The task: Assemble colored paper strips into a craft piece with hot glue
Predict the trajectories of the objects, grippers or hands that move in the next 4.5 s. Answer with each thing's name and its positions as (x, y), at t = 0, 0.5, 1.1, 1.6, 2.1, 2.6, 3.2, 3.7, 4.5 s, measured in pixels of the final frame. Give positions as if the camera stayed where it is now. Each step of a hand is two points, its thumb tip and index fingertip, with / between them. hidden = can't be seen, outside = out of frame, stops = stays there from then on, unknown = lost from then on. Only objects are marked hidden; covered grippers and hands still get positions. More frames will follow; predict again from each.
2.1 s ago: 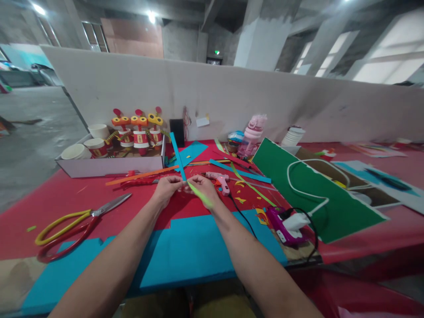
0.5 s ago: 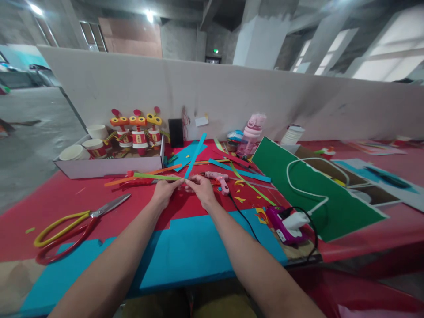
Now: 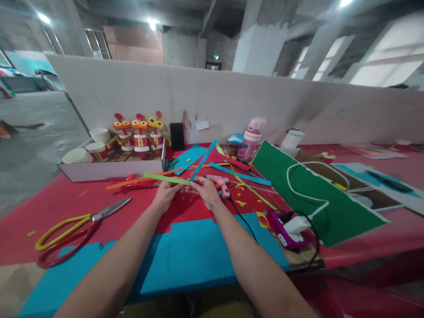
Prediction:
joined green and blue paper strips: (189, 183) (188, 183) (189, 184) (194, 183) (193, 180) (188, 182) (165, 171) (177, 175) (186, 188)
left hand: (186, 185)/(186, 182) (186, 183)/(186, 182) (187, 182)/(185, 185) (177, 178)/(176, 182) unknown

